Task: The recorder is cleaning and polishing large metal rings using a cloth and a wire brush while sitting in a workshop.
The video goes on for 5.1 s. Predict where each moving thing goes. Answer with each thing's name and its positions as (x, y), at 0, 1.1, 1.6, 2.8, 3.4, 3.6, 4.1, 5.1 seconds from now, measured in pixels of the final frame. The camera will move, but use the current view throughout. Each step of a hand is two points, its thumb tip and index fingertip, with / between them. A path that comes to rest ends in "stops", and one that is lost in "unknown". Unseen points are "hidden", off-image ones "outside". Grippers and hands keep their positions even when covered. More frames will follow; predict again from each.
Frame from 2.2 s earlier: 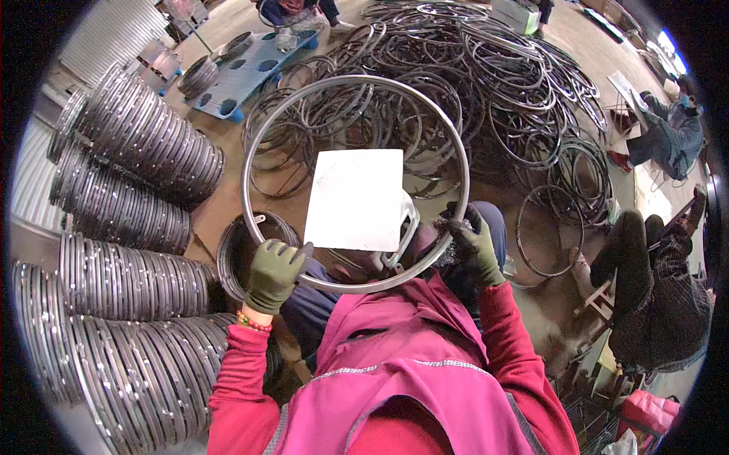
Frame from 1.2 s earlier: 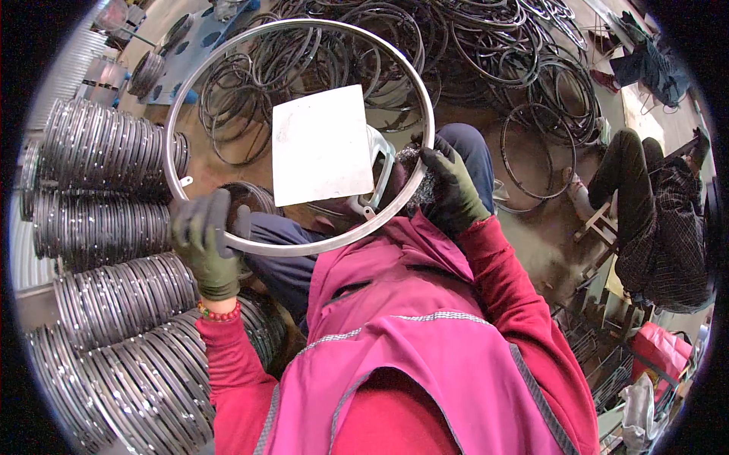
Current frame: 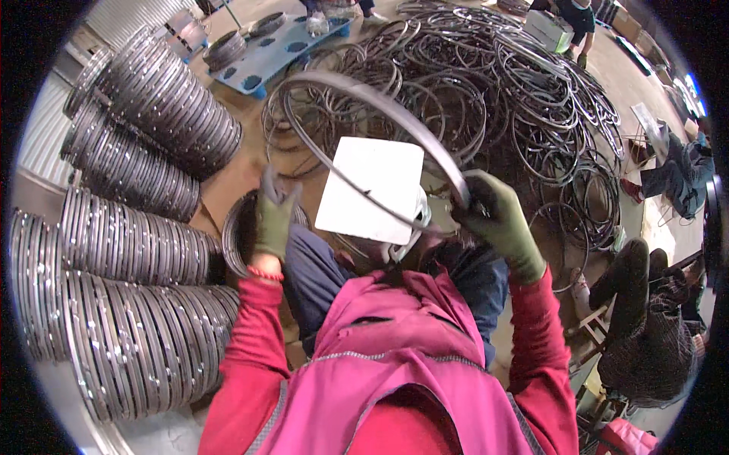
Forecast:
large metal ring: (374, 154) (360, 145) (354, 143) (385, 136) (378, 148) (371, 150) (358, 154) (375, 134)
steel wool scrubber: (473, 212) (539, 207) (484, 303) hidden hidden hidden hidden hidden
striped cloth rag: (513, 274) (513, 274) (513, 274) (503, 212) (520, 121) (488, 108) (313, 76) (478, 135)
left hand: (300, 187)/(271, 165) (277, 113)/(276, 103) (289, 100)/(285, 95) (335, 106)/(328, 97) (365, 119)/(351, 108) (369, 122)/(352, 103) (387, 137)/(370, 105) (352, 101)/(345, 78)
right hand: (460, 220)/(459, 185) (545, 191)/(547, 186) (487, 287)/(494, 287) (507, 233)/(503, 228) (574, 148)/(568, 125) (552, 124)/(532, 102) (407, 115)/(406, 94) (513, 148)/(497, 142)

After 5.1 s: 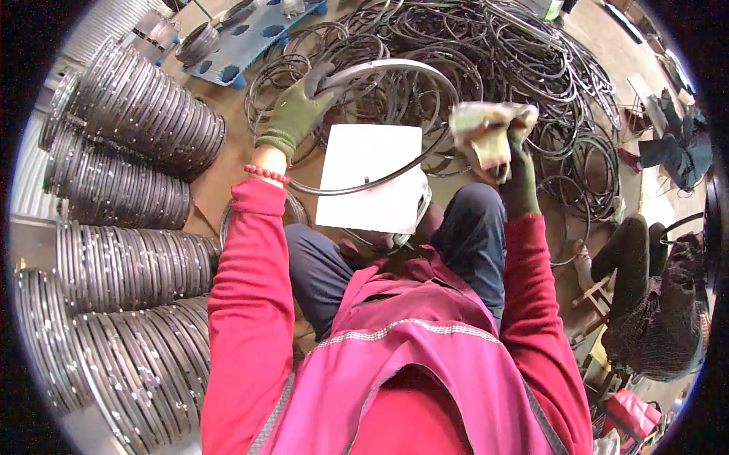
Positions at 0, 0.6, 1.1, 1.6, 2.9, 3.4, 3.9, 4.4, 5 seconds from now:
large metal ring: (367, 126) (344, 128) (352, 136) (356, 160) (367, 163) (363, 161) (365, 159) (363, 161) (354, 160)
striped cloth rag: (490, 134) (451, 189) (492, 106) (382, 103) (425, 133) (438, 138) (435, 139) (431, 138) (435, 151)
left hand: (337, 93)/(326, 68) (288, 70)/(301, 77) (340, 114)/(335, 97) (332, 148)/(328, 123) (356, 132)/(355, 116) (320, 142)/(320, 121) (311, 143)/(313, 119) (311, 147)/(312, 126) (273, 155)/(280, 125)
right hand: (518, 132)/(499, 124) (469, 179)/(465, 163) (530, 114)/(519, 98) (405, 118)/(400, 78) (421, 146)/(421, 110) (425, 156)/(434, 117) (424, 156)/(432, 119) (421, 156)/(429, 126) (418, 162)/(431, 133)

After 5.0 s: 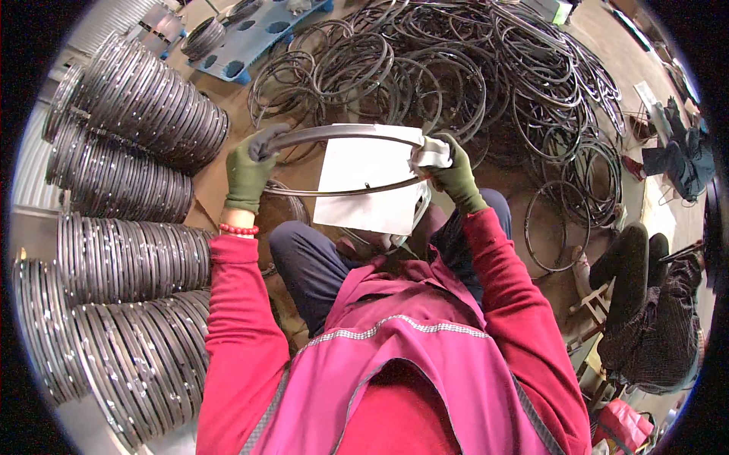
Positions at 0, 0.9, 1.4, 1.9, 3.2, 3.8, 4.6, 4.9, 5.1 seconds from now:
large metal ring: (351, 160) (387, 165) (377, 167) (379, 166) (355, 168) (362, 152) (369, 167) (367, 167) (364, 169)
striped cloth rag: (432, 154) (340, 145) (487, 83) (373, 133) (367, 134) (451, 133) (413, 137) (496, 102) (424, 139)
left hand: (271, 154)/(279, 125) (330, 143)/(333, 121) (310, 155)/(313, 131) (312, 150)/(305, 106) (306, 148)/(312, 125) (281, 152)/(281, 119) (303, 152)/(305, 127) (295, 161)/(299, 135) (291, 163)/(293, 137)
right hand: (414, 164)/(428, 135) (362, 133)/(357, 121) (498, 98)/(498, 75) (381, 141)/(388, 113) (387, 139)/(382, 106) (435, 145)/(450, 116) (423, 138)/(423, 107) (488, 123)/(492, 93) (420, 159)/(429, 120)

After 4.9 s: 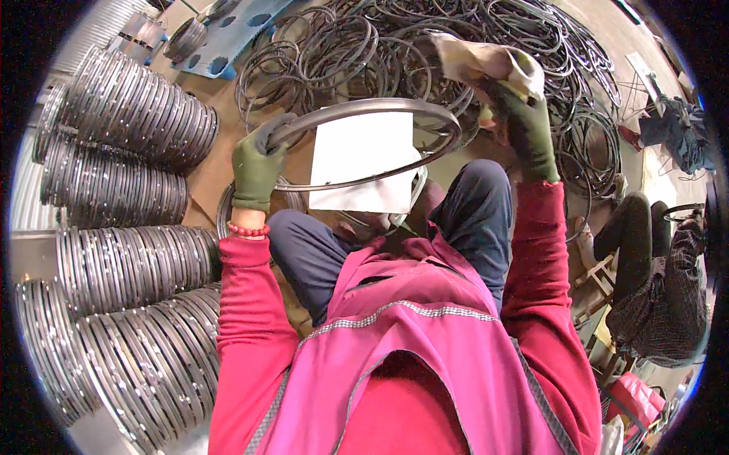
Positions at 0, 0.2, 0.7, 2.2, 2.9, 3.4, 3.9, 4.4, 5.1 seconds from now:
large metal ring: (359, 144) (355, 146) (361, 144) (344, 137) (352, 143) (342, 145) (339, 145) (330, 141) (361, 131)
striped cloth rag: (487, 68) (416, 111) (324, 114) (421, 103) (369, 116) (402, 114) (409, 117) (420, 120) (409, 89)
left hand: (285, 144)/(287, 117) (281, 147)/(280, 120) (304, 125)/(304, 97) (262, 142)/(256, 117) (324, 118)/(325, 94) (279, 124)/(277, 107) (278, 127)/(276, 110) (257, 135)/(253, 113) (330, 117)/(322, 83)
right hand: (481, 90)/(482, 60) (413, 131)/(419, 92) (356, 107)/(357, 88) (421, 112)/(428, 83) (387, 119)/(379, 92) (394, 126)/(405, 97) (392, 129)/(405, 97) (397, 125)/(405, 109) (414, 100)/(414, 71)

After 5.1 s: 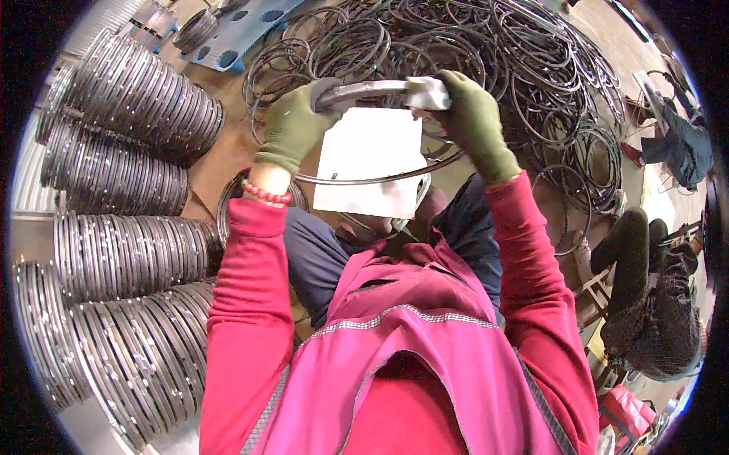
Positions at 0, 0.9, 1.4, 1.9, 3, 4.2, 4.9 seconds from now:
large metal ring: (376, 133) (367, 139) (385, 133) (359, 134) (352, 131) (153, 168) (231, 213)
striped cloth rag: (426, 96) (423, 100) (444, 99) (438, 119) (456, 132) (323, 95) (502, 162)
left hand: (346, 117)/(341, 83) (287, 134)/(285, 116) (343, 120)/(334, 78) (284, 129)/(284, 113) (282, 107)/(281, 105) (211, 205)/(224, 208) (230, 255)/(239, 251)
right hand: (430, 107)/(432, 78) (422, 117)/(425, 83) (444, 110)/(451, 86) (435, 120)/(438, 100) (468, 129)/(465, 123) (344, 108)/(344, 88) (509, 164)/(498, 156)

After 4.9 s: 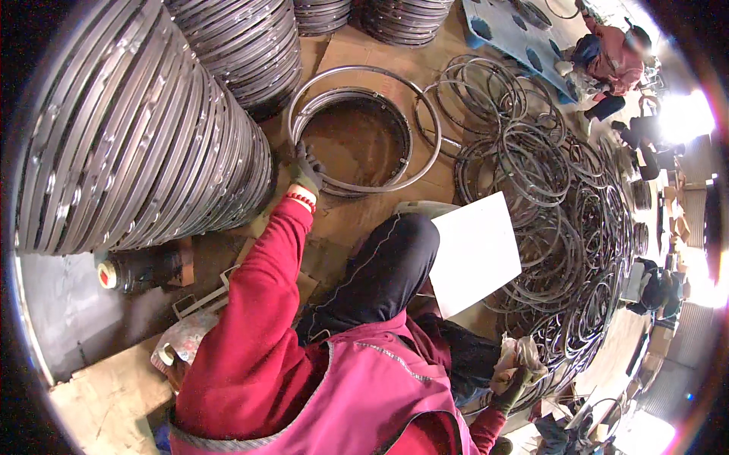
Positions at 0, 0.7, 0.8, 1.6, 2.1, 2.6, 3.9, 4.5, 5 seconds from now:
large metal ring: (364, 129) (347, 140) (348, 141) (350, 139) (347, 147) (359, 151) (353, 147) stops
striped cloth rag: (518, 362) (518, 363) (517, 362) (518, 365) (508, 376) (511, 366) (522, 306) (513, 180) (523, 196)
left hand: (300, 139)/(310, 146) (293, 155)/(301, 160) (295, 156)/(302, 161) (347, 198)/(349, 172) (336, 203)/(335, 201) (367, 202)/(367, 182) (467, 260)/(478, 243) (471, 270)/(479, 253) (472, 268)/(481, 251)
right hand: (520, 369)/(520, 355) (521, 377)/(517, 367) (522, 377)/(517, 367) (522, 378)/(514, 373) (515, 386)/(510, 381) (511, 377)/(513, 372) (524, 315)/(520, 307) (518, 187)/(526, 181) (530, 208)/(536, 195)

